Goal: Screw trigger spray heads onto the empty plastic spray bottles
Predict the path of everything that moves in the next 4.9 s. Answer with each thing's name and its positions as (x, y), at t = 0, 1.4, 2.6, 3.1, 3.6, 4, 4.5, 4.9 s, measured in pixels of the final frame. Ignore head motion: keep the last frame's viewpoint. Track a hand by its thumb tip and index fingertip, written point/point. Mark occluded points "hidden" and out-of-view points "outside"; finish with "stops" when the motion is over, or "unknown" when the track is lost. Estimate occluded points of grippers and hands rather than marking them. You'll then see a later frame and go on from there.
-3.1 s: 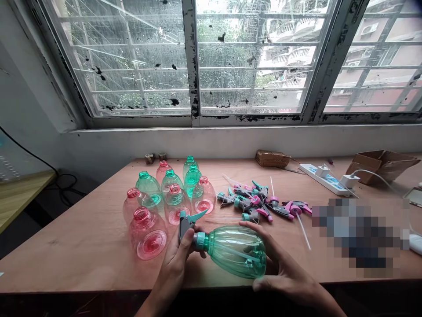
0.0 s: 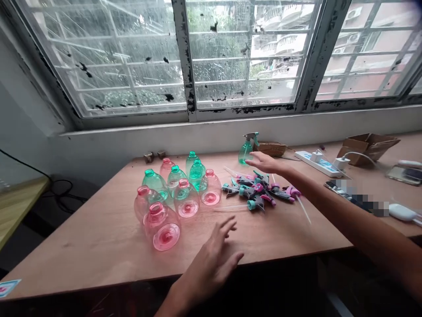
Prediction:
pink translucent plastic bottle: (162, 227) (220, 223) (226, 228) (225, 222) (224, 221) (235, 226) (239, 228) (240, 229)
pink and grey trigger spray head: (266, 199) (289, 221) (289, 226) (289, 221) (281, 215) (277, 217) (284, 216) (286, 218)
left hand: (240, 256)/(240, 222) (218, 237)/(215, 209) (225, 245)/(201, 206) (213, 226)/(209, 204) (211, 220)/(208, 205) (232, 239)/(214, 206) (238, 253)/(218, 206) (239, 251)/(221, 208)
right hand: (250, 164)/(250, 161) (286, 221)/(278, 203) (280, 221)/(276, 211) (279, 223)/(276, 209) (274, 220)/(268, 211) (275, 219)/(267, 222) (272, 227)/(264, 215) (273, 228)/(266, 216)

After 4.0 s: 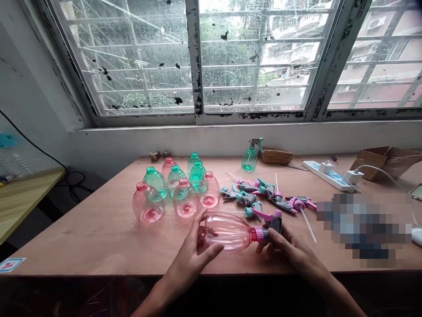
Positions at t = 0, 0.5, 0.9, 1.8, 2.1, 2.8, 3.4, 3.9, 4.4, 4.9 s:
pink translucent plastic bottle: (228, 232) (232, 234) (233, 235) stops
pink and grey trigger spray head: (272, 227) (279, 226) (281, 229) (280, 230) (280, 231) (280, 231) (285, 233) (286, 238) stops
left hand: (220, 243)/(208, 208) (226, 260)/(212, 209) (226, 258)/(215, 211) (228, 268)/(214, 217) (226, 263)/(210, 214) (226, 267)/(211, 215) (227, 272)/(215, 217) (223, 258)/(216, 215) stops
right hand: (269, 229)/(261, 231) (265, 237)/(260, 223) (266, 238)/(261, 225) (270, 237)/(260, 228) (268, 251)/(259, 226) (269, 246)/(258, 224) (270, 245)/(260, 230) (267, 251)/(260, 234) (268, 243)/(261, 236) (265, 251)/(262, 237)

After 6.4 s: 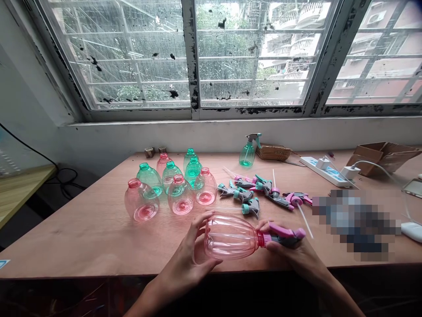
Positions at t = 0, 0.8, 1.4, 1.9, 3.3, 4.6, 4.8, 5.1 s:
left hand: (220, 258)/(213, 215) (221, 260)/(213, 214) (221, 262)/(215, 216) (222, 262)/(214, 215) (218, 258)/(210, 211) (221, 259)/(212, 211) (225, 269)/(210, 210) (222, 267)/(211, 211)
right hand: (266, 244)/(260, 232) (266, 239)/(259, 231) (262, 245)/(261, 241) (263, 251)/(260, 233) (264, 248)/(263, 235) (263, 245)/(263, 240) (263, 250)/(262, 243) (262, 246)/(261, 243)

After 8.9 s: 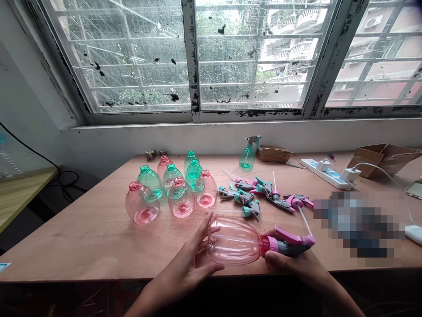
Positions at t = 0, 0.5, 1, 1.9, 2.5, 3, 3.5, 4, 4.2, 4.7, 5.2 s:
left hand: (222, 268)/(211, 214) (222, 271)/(211, 214) (224, 273)/(210, 213) (224, 272)/(211, 213) (222, 268)/(212, 215) (219, 264)/(211, 214) (222, 267)/(211, 215) (222, 269)/(210, 214) (225, 279)/(212, 215) stops

